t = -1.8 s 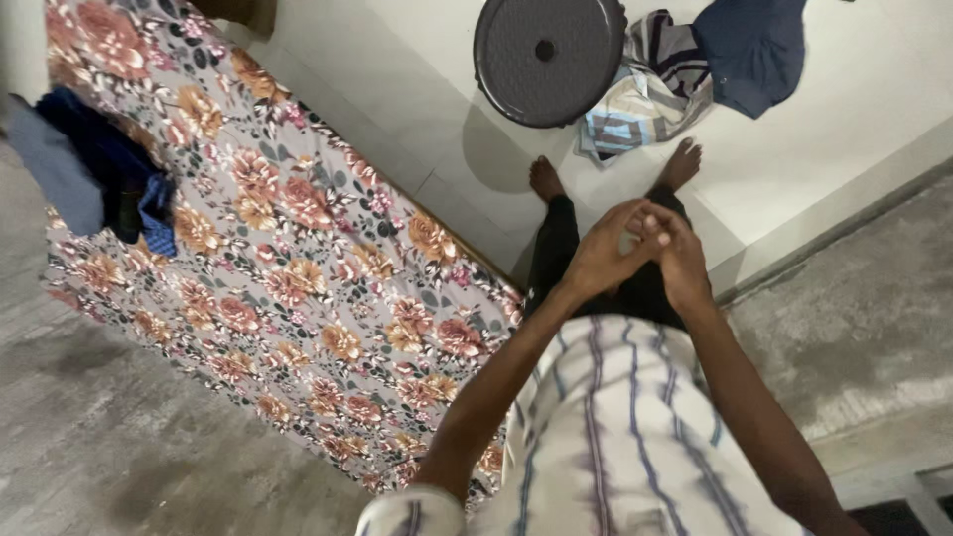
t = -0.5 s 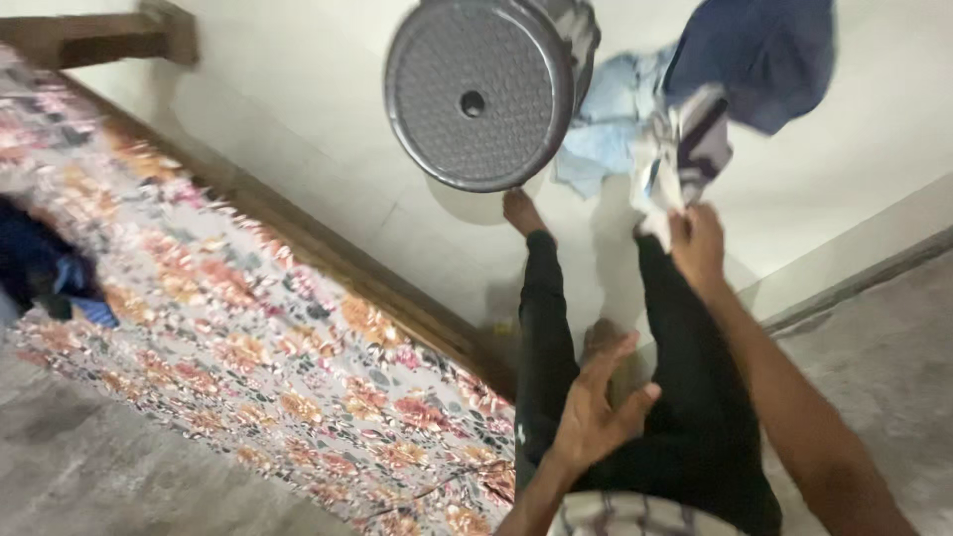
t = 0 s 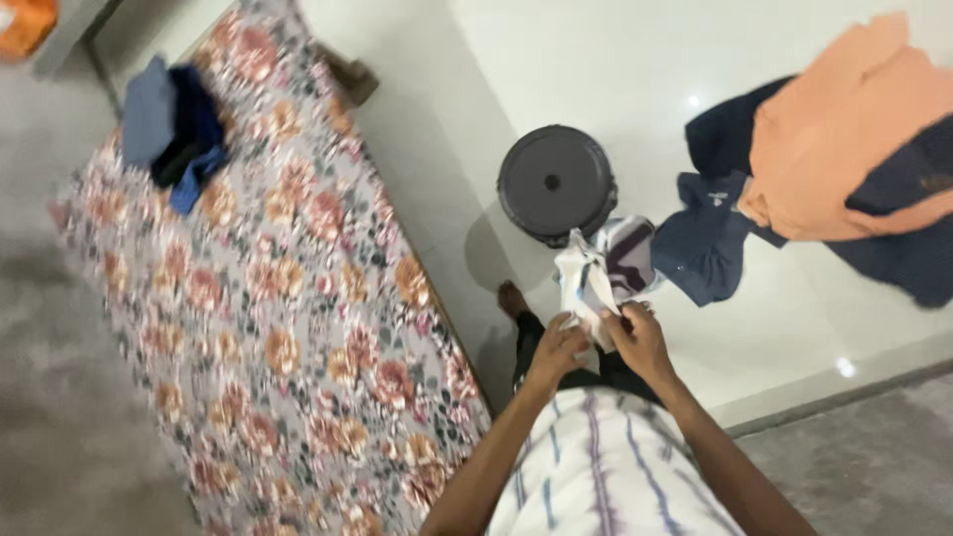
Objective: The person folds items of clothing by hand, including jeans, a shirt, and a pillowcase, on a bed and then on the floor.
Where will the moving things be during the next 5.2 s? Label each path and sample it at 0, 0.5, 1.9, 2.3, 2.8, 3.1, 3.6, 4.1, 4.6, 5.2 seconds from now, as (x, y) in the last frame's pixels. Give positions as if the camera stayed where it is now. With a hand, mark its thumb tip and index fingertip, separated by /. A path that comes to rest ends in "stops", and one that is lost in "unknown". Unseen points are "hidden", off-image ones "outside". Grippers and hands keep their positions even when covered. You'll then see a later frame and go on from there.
beige, grey and blue striped shirt: (608, 271) (501, 267) (278, 262) stops
light blue jeans: (607, 245) (607, 245) (607, 245) (607, 245) (607, 245) (607, 245) (597, 282) (616, 252) (566, 302) (525, 326)
left hand: (580, 334)/(571, 314) (465, 315)/(469, 305) (530, 288)/(530, 269) (572, 307)/(570, 287) (595, 310)/(589, 300) (592, 303)/(589, 299) (564, 343)/(565, 353) (560, 350)/(561, 342) (522, 363)/(518, 342) (497, 332)/(480, 292)
right hand: (606, 313)/(616, 320) (483, 358)/(480, 332) (519, 314)/(515, 298) (582, 303)/(585, 286) (629, 294)/(635, 290) (620, 289)/(634, 285) (616, 295)/(621, 291) (608, 297)/(617, 297) (570, 315)/(591, 324) (542, 357)/(555, 344)

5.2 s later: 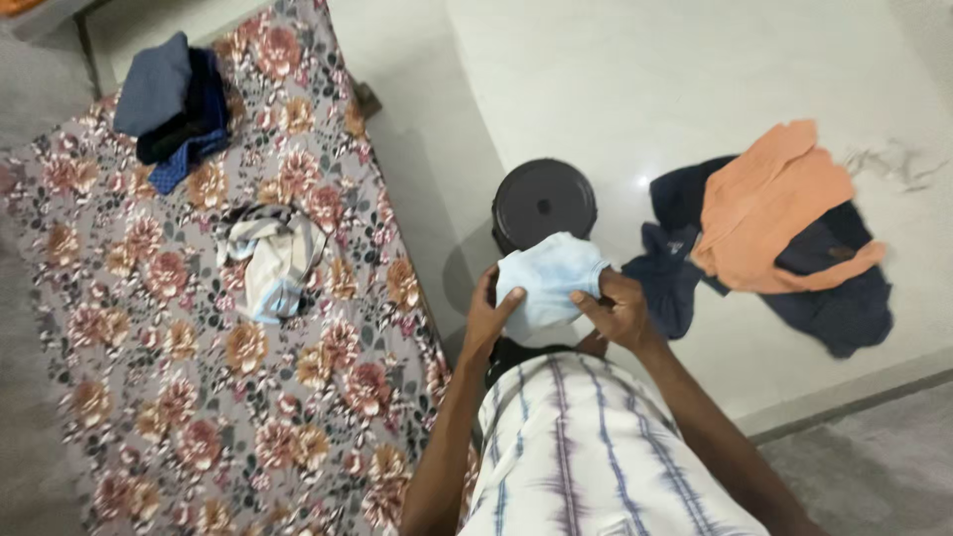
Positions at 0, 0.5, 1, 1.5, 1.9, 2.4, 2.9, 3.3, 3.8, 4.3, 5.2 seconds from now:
light blue jeans: (551, 283) (513, 299) (272, 253) (230, 290) (298, 292) (323, 300) (349, 305) (346, 298) (329, 291) stops
left hand: (522, 291)/(503, 264) (514, 310)/(507, 291) (256, 265)/(263, 258) (264, 307)/(269, 321) (355, 304)/(376, 316) (385, 309)/(390, 326) (384, 309)/(387, 317) stops
right hand: (574, 297)/(582, 291) (524, 293)/(519, 281) (412, 288)/(406, 250) (353, 277)/(343, 258) (372, 235)/(356, 226) (353, 192)/(352, 182) (360, 183)/(360, 180) (355, 184)/(357, 180) (346, 189)/(350, 181) stops

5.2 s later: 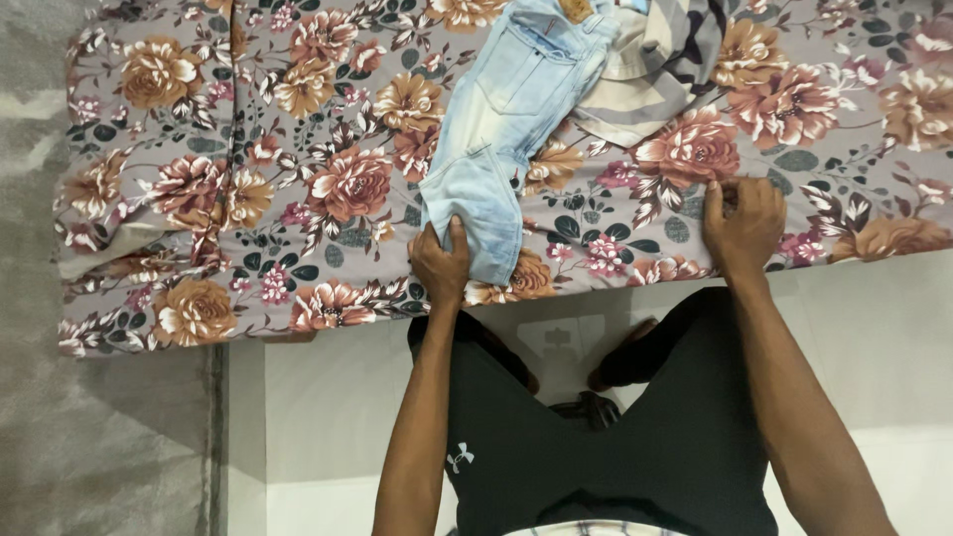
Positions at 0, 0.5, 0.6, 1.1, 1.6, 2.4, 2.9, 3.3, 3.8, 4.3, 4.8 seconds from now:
light blue jeans: (499, 131) (495, 133) (495, 131) (504, 124) (505, 120) (502, 75) hidden hidden outside hidden outside
left hand: (456, 219)/(444, 223) (456, 220)/(444, 223) (456, 221)/(444, 222) (455, 223)/(440, 220) (455, 227)/(443, 224) (470, 177)/(447, 186) unknown
right hand: (714, 189)/(726, 194) (716, 189)/(725, 197) (716, 188)/(725, 196) (714, 185)/(726, 190) (717, 182)/(728, 185) (661, 204)/(673, 208) (577, 32)/outside outside outside (456, 53)/(467, 19) (488, 52)/(489, 46)

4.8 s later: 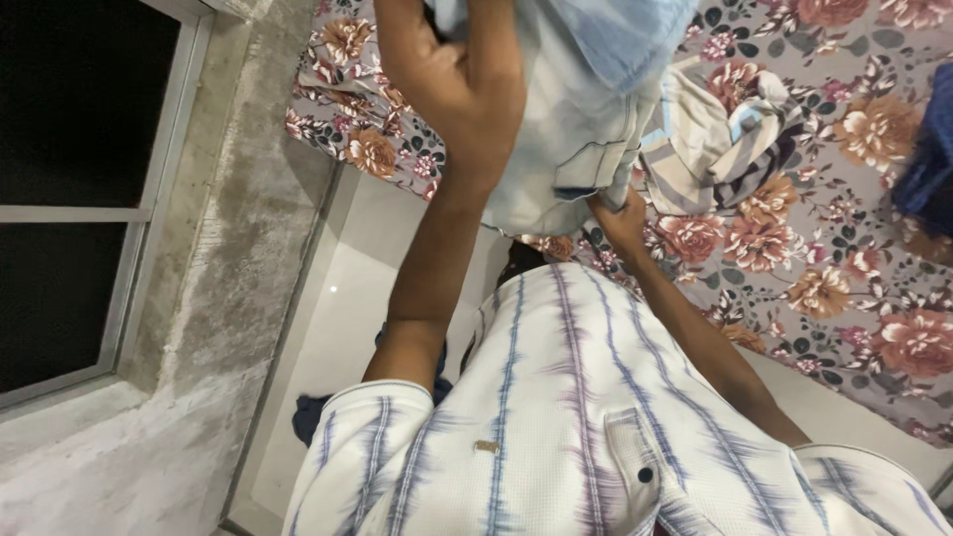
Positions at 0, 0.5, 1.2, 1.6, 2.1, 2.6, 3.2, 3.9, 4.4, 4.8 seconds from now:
light blue jeans: (573, 112) (560, 39) (571, 88) (570, 110) (551, 161) (569, 164) (559, 152) (547, 139) (551, 110) (573, 123)
left hand: outside outside (512, 159)/(521, 172) (534, 167)/(551, 179) (509, 214)/(488, 210) (548, 247)/(513, 200) (492, 183)/(487, 205) (471, 187)/(465, 165) (425, 147)/(416, 120) (349, 64)/(315, 39)
right hand: (590, 195)/(595, 184) (576, 155)/(590, 145) (569, 158)/(564, 157) (592, 161)/(585, 157) (575, 213)/(571, 204) (591, 209)/(588, 201) (595, 194)/(598, 191) (605, 204)/(618, 178) (648, 203)/(677, 133) (830, 103)/(872, 68)

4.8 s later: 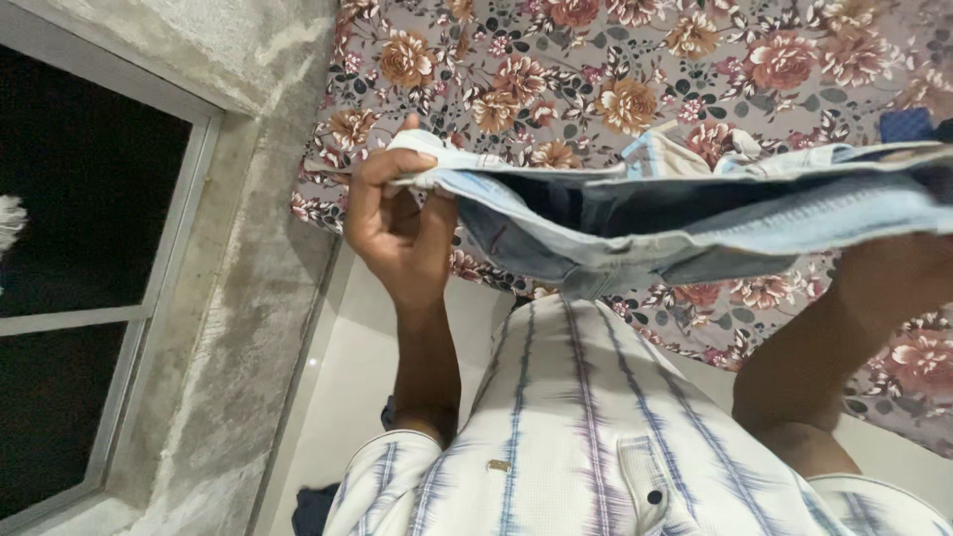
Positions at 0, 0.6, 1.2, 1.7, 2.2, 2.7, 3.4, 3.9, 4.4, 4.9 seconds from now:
light blue jeans: (655, 216) (703, 164) (719, 272) (840, 207) (817, 159) (799, 243) (648, 224) (602, 240) (589, 245) (633, 220)
left hand: (445, 180)/(422, 164) (577, 193)/(567, 156) (523, 233)/(496, 199) (857, 100)/outside (836, 87)/(883, 16) (702, 180)/(729, 148) (646, 252)/(673, 232) (653, 276)/(681, 257) (654, 283)/(677, 268) (636, 254)/(627, 234)
right hand: (878, 183)/(909, 152) (935, 101)/(944, 91) outside outside (780, 4)/outside (818, 69)/(813, 56) (726, 231)/(740, 218) (691, 221)/(695, 214) (680, 251)/(679, 240) (722, 246)/(726, 237)

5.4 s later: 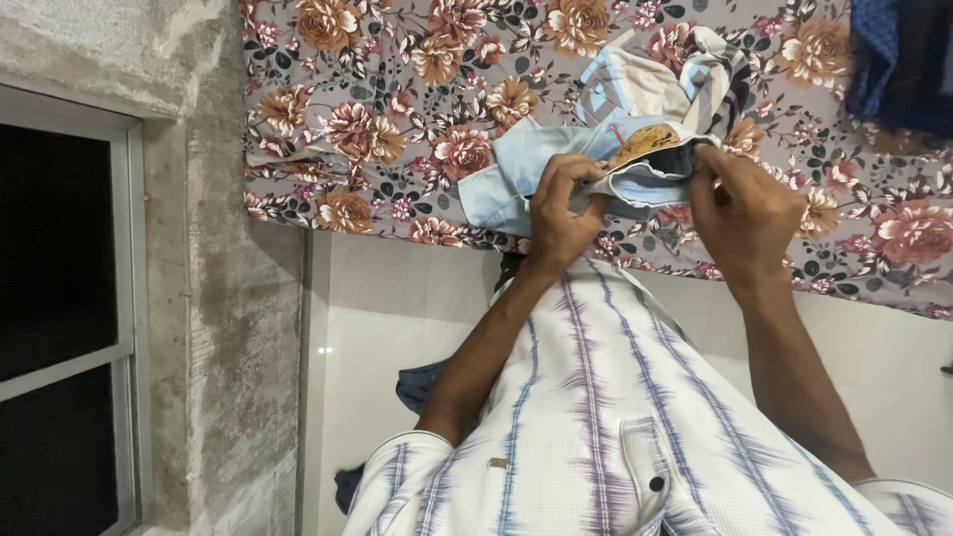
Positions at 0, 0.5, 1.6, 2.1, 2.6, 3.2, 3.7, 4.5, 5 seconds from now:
light blue jeans: (596, 161) (654, 175) (747, 55) outside outside (534, 142) (547, 179) (539, 104) (540, 96)
left hand: (606, 189)/(594, 171) (632, 209)/(629, 172) (619, 33)/outside unknown
right hand: (700, 173)/(707, 153) (677, 201)/(777, 110) outside unknown

